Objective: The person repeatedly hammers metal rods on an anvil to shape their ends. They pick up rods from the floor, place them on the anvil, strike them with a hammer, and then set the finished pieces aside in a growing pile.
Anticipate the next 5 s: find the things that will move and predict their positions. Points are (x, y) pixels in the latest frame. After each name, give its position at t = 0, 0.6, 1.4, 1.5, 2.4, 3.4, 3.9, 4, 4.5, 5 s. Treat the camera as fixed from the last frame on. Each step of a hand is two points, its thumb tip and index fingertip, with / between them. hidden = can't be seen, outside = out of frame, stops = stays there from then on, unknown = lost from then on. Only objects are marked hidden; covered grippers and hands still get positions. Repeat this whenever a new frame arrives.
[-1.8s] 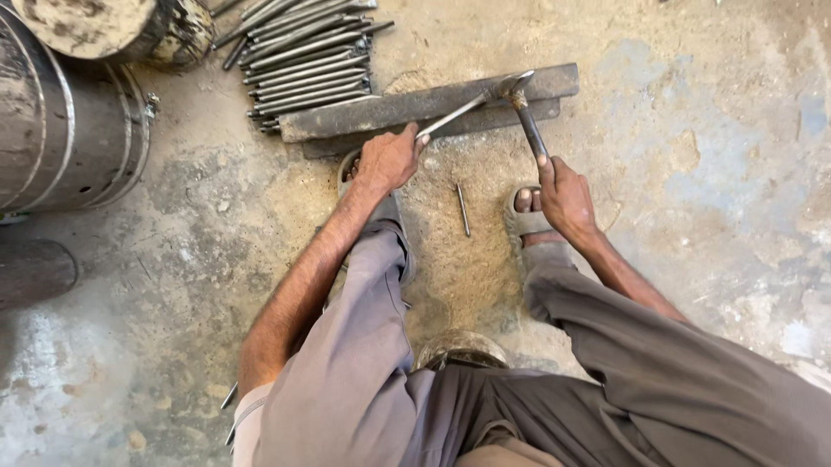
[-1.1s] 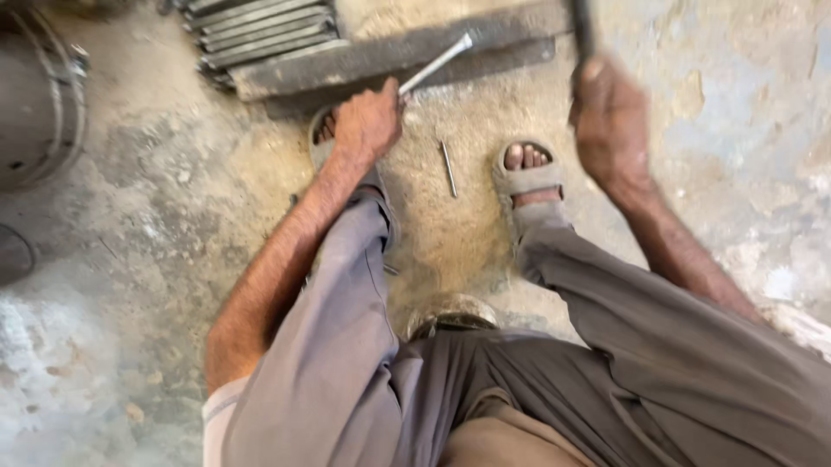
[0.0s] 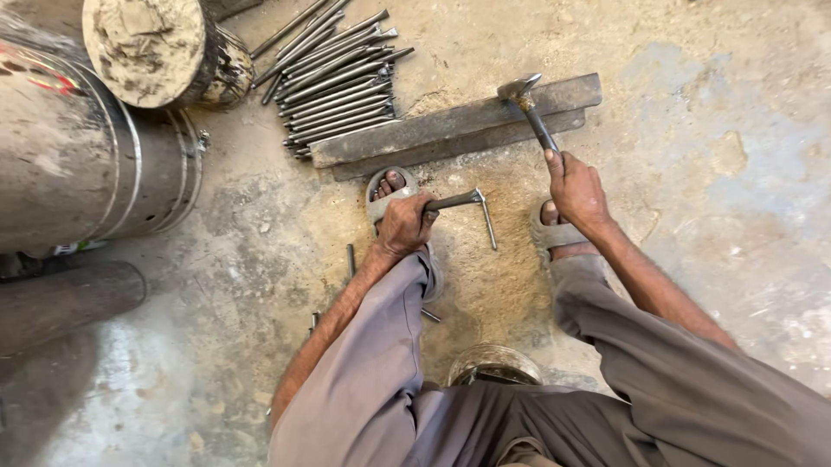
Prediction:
hammer: (535, 119) (538, 121) hidden hidden (549, 114) (591, 66) (597, 68) (667, 63) (578, 119) (638, 78)
steel rod: (448, 202) (370, 114) hidden hidden hidden hidden hidden hidden hidden hidden
steel rod: hidden hidden hidden (305, 358) (349, 229) (478, 127) (482, 128) stops
left hand: (440, 208)/(433, 203) (349, 132)/(341, 123) (290, 323)/(278, 319) (314, 340)/(296, 339) (336, 265)/(343, 262) (453, 145)/(446, 141) (456, 150)/(447, 150) (454, 153)/(446, 155) (467, 157)/(453, 135) (465, 155)/(451, 150)
right hand: (551, 154)/(557, 171) (552, 156)/(557, 175) (566, 139)/(573, 165) (567, 140)/(575, 166) (565, 147)/(570, 166) (620, 129)/(614, 153) (630, 124)/(615, 149) (656, 126)/(633, 134) (594, 165)/(594, 182) (647, 138)/(630, 155)

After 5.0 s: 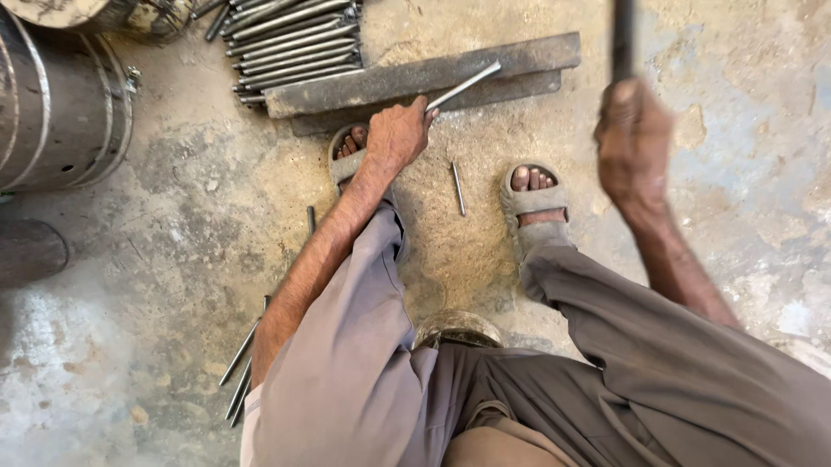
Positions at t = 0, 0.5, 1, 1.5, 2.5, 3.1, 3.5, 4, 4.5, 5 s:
hammer: (623, 32) (608, 65) (599, 60) (536, 77) (530, 89) (596, 58) (513, 72) (523, 82) (533, 86) (548, 74)
steel rod: (457, 90) (454, 95) (451, 95) (453, 107) (437, 91) (442, 90) (447, 88) (430, 84) (309, 32) hidden
left hand: (435, 112)/(420, 107) (430, 120)/(416, 120) (427, 120)/(411, 122) (428, 129)/(414, 132) (413, 113)/(398, 113) (421, 110)/(400, 113) (427, 106)/(404, 112) (414, 101)/(393, 100) (297, 56)/(274, 29) (287, 239)/(272, 233)
right hand: (627, 99)/(605, 119) (618, 104)/(600, 123) (601, 99)/(585, 113) (553, 119)/(558, 134) (547, 133)/(548, 152) (580, 106)/(567, 120) (534, 117)/(545, 135) (536, 121)/(546, 137) (544, 127)/(553, 146) (554, 111)/(569, 144)

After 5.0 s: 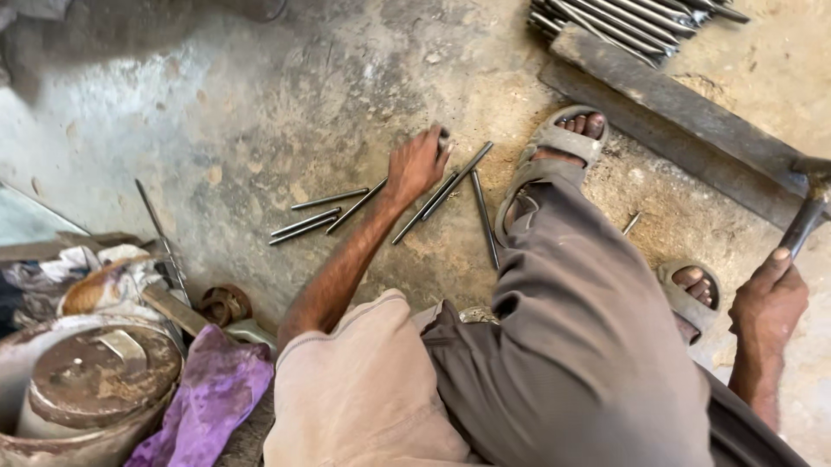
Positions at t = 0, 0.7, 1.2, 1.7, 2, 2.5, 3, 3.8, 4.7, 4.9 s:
hammer: (808, 214) (816, 206) (793, 199) (791, 215) (783, 217) outside outside (799, 224) outside (803, 218)
steel rod: (423, 209) (426, 200) (451, 161) (735, 152) (725, 153) (725, 153) (732, 153) (728, 154) (730, 156) (722, 150)
left hand: (448, 149)/(440, 134) (434, 198)/(435, 185) (430, 166)/(424, 173) (661, 139)/(660, 126) (650, 142)/(653, 127) (655, 145)/(652, 134) (667, 141)/(661, 128) (662, 152)/(663, 123) (662, 153)/(649, 142) (664, 154)/(649, 140)
right hand: (780, 247)/(753, 283) (791, 244)/(758, 278) (772, 240)/(750, 258) (760, 260)/(728, 276) (759, 261)/(729, 276) outside/(803, 279) (808, 258)/(807, 271) (769, 269)/(749, 286) outside (784, 260)/(774, 270)

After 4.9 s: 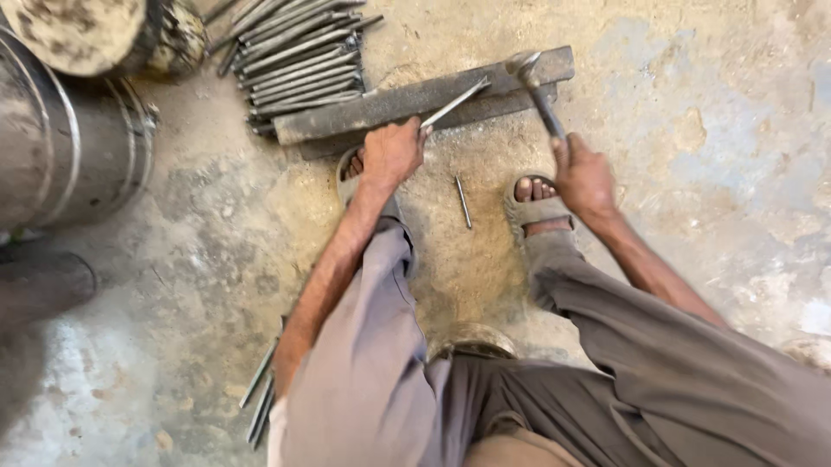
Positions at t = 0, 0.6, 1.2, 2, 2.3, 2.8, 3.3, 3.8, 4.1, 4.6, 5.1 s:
hammer: (539, 99) (561, 56) (545, 77) (557, 88) (515, 99) (513, 111) (514, 107) (513, 114) (521, 93) (530, 94) (509, 102)
steel rod: (451, 106) (451, 110) (451, 112) (450, 118) (449, 116) (421, 180) (433, 121) (438, 118) stops
left hand: (432, 131)/(416, 130) (432, 129)/(412, 129) (429, 137)/(412, 143) (429, 146)/(410, 151) (426, 139)/(408, 149) (420, 187)/(411, 181) (414, 150)/(402, 150) (417, 140)/(405, 133) (416, 140)/(406, 139) (420, 136)/(409, 130) (425, 136)/(410, 140)
right hand: (556, 134)/(564, 140) (580, 110)/(578, 134) (558, 134)/(557, 150) (569, 133)/(567, 144) (533, 137)/(543, 150) (529, 145)/(533, 161) (531, 143)/(537, 162) (533, 151)/(539, 171) (544, 130)/(546, 156) (553, 135)/(557, 162) (530, 131)/(542, 149)

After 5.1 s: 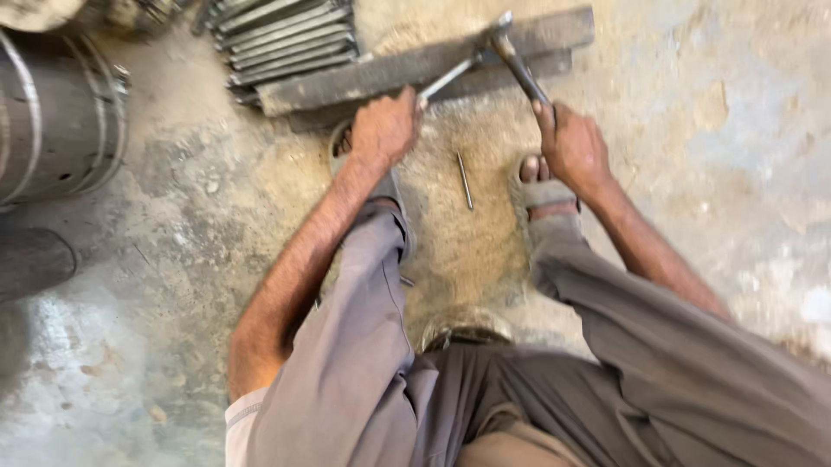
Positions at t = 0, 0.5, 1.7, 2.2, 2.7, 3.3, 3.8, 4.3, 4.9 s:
hammer: (518, 69) (523, 73) hidden hidden (573, 71) (589, 9) (581, 30) (523, 69) (529, 67)
steel rod: (441, 82) (315, 43) hidden hidden hidden hidden hidden hidden hidden
steel rod: hidden hidden (285, 324) (285, 184) (451, 57) (456, 70) stops
left hand: (424, 105)/(407, 108) (298, 64)/(287, 54) (289, 338)/(270, 334) (271, 224)/(265, 217) (423, 82)/(413, 70) (421, 93)/(417, 85) (419, 95)/(416, 82) (422, 96)/(416, 87) (428, 101)/(412, 99)
right hand: (539, 102)/(551, 122) (540, 112)/(548, 135) (579, 99)/(585, 121) unknown

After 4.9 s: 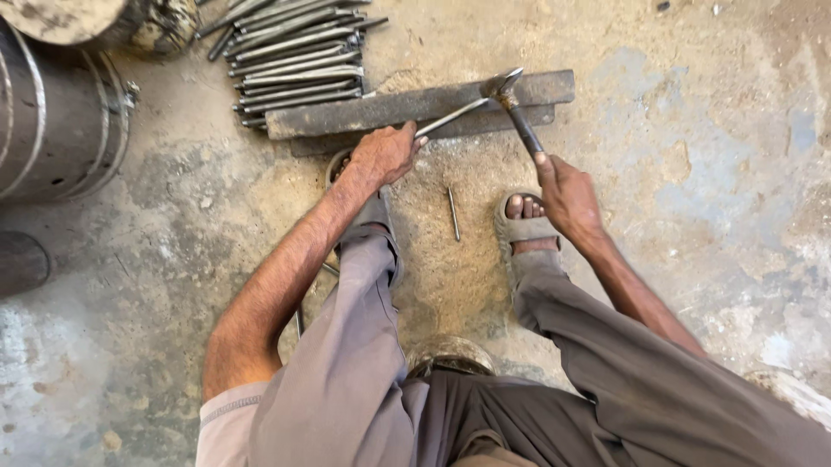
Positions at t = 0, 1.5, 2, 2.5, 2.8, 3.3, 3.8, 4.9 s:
hammer: (518, 117) (530, 124) (527, 127) (658, 126) (589, 114) (591, 117) (539, 129) (523, 123)
left hand: (424, 139)/(409, 136) (429, 139)/(415, 124) (431, 136)/(416, 128) (428, 134)/(409, 134) (429, 132)/(408, 138) (432, 134)/(413, 133) (436, 134)/(413, 137) (416, 154)/(405, 157)
right hand: (543, 154)/(544, 183) (546, 167)/(543, 193) (539, 166)/(541, 188) (609, 154)/(589, 165) (595, 145)/(581, 172) (583, 145)/(569, 163) (557, 152)/(553, 171) (535, 159)/(536, 180)

